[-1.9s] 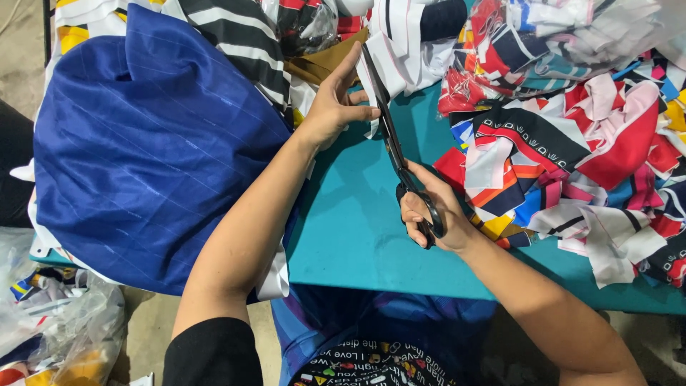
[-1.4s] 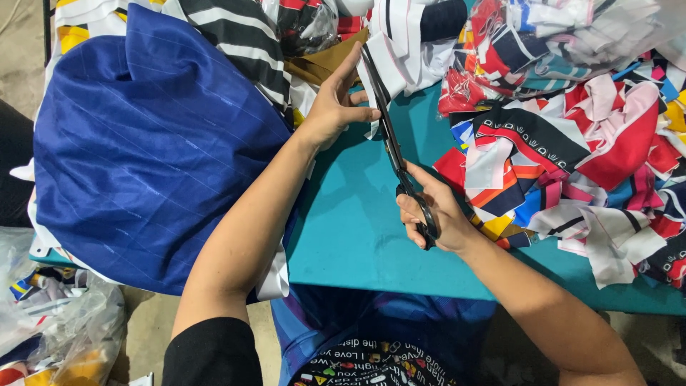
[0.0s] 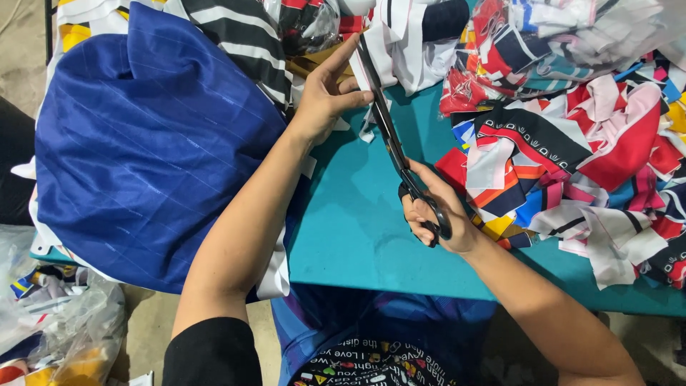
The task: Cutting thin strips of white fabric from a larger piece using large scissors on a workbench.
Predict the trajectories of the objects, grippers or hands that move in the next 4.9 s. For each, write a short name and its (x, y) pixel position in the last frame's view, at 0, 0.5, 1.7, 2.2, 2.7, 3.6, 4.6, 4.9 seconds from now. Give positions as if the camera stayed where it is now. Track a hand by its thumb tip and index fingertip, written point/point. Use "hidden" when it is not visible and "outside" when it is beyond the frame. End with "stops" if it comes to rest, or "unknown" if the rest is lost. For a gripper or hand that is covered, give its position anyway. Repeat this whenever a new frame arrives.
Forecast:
left hand: (369, 97)/(358, 35) (369, 101)/(357, 34) (362, 94)/(351, 34) (362, 94)/(351, 34) (362, 94)/(352, 34) (363, 88)/(360, 43) (372, 99)/(356, 36) (358, 79)/(350, 38)

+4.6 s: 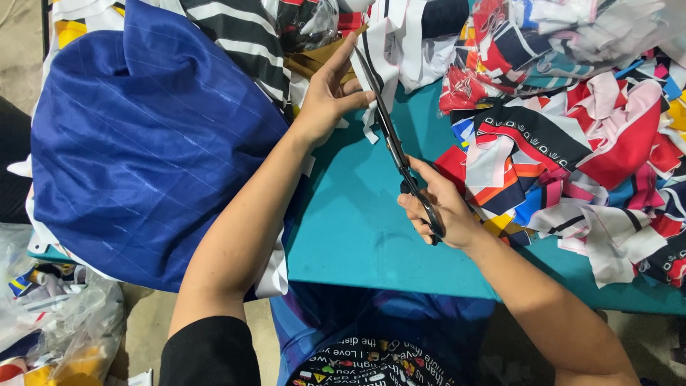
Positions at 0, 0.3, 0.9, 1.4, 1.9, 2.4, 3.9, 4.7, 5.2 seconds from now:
large black scissors: (400, 158) (397, 157) (395, 160) (390, 151) (389, 152) (386, 156) (487, 188) (418, 161) (427, 158)
left hand: (372, 97)/(355, 33) (357, 76)/(350, 35) (365, 90)/(352, 33) (363, 93)/(348, 34) (363, 90)/(348, 33) (343, 55)/(367, 66) (366, 85)/(376, 72) (358, 76)/(356, 43) (360, 79)/(359, 42)
right hand: (401, 199)/(397, 155) (401, 198)/(395, 157) (411, 200)/(388, 170) (396, 175)/(373, 159) (396, 180)/(374, 159) (398, 185)/(372, 167) (494, 264)/(510, 258) (472, 194)/(412, 187) (481, 184)/(415, 178)

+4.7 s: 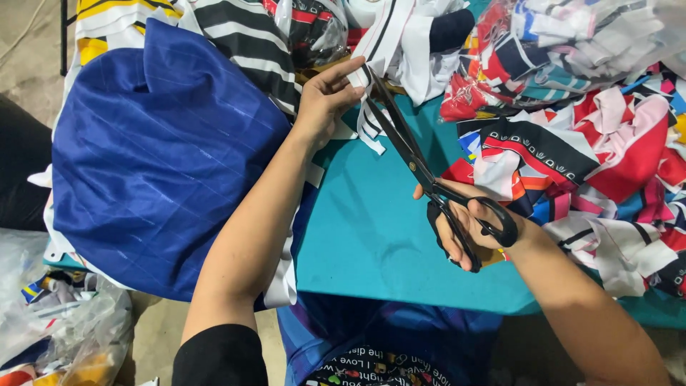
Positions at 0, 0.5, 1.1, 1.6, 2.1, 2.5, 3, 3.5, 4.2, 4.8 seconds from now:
large black scissors: (422, 175) (432, 172) (400, 174) stops
white fabric piece with black stripe: (375, 66) (376, 66) (384, 65) (384, 62) (388, 61) stops
left hand: (364, 91)/(362, 59) (366, 94)/(365, 58) (378, 114)/(371, 61) (383, 118)/(373, 59) (384, 120)/(370, 57) (389, 125)/(372, 59) (387, 126)/(370, 58) (388, 125)/(368, 57) (386, 119)/(369, 56) (371, 89)/(369, 87)
right hand: (476, 207)/(417, 199) (484, 198)/(419, 191) (417, 206)/(386, 191) (418, 209)/(388, 189) (427, 207)/(387, 184) (424, 207)/(389, 182) (418, 210)/(390, 181) (408, 213)/(389, 178) (401, 212)/(389, 175) (398, 212)/(389, 178)

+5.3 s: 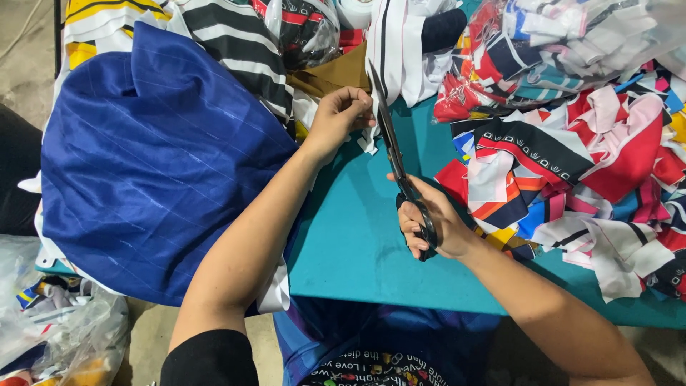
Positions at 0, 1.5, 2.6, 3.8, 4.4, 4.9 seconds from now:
large black scissors: (399, 172) (403, 173) (489, 141) (457, 173) (460, 161) (449, 170)
left hand: (369, 100)/(374, 101) (363, 118)/(378, 77) (376, 112)/(397, 109) (389, 88)/(385, 54) (376, 96)/(383, 82) (379, 81)/(363, 76)
right hand: (402, 205)/(386, 179) (416, 219)/(395, 184) (478, 195)/(485, 148) (516, 195)/(447, 187) (516, 183)/(447, 178) (504, 193)/(435, 173)

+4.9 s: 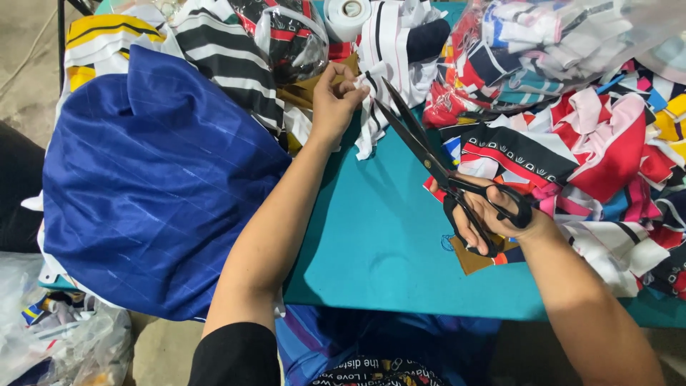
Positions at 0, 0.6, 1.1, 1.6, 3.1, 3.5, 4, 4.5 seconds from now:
large black scissors: (438, 172) (447, 170) (444, 173) (445, 171) (408, 177) (409, 175) (410, 175) (386, 167)
left hand: (369, 87)/(353, 83) (365, 87)/(367, 72) (367, 87)/(373, 76) (368, 91)/(372, 73) (356, 95)/(355, 71) (355, 91)/(354, 66) (369, 102)/(365, 68) (366, 108)/(368, 64)
right hand: (492, 192)/(426, 174) (510, 185)/(435, 176) (504, 190)/(429, 184) (502, 189)/(434, 179) (453, 213)/(401, 194) (456, 210)/(402, 194) (450, 210)/(399, 190) (400, 206)/(377, 190)

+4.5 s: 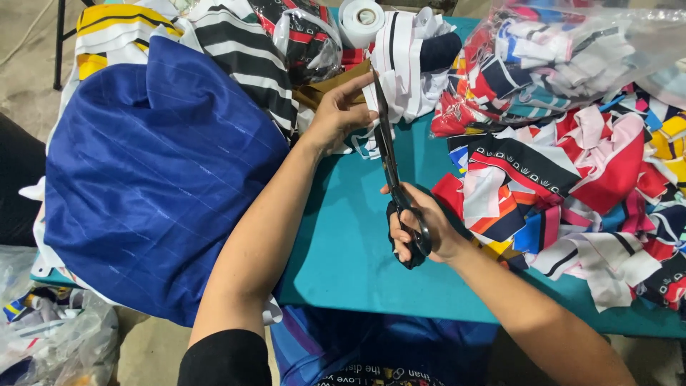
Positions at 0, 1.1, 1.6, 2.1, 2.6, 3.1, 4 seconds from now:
left hand: (374, 118)/(376, 75) (377, 133)/(375, 79) (379, 126)/(376, 73) (381, 128)/(377, 73) (380, 128)/(377, 71) (381, 129)/(377, 70) (372, 107)/(372, 72)

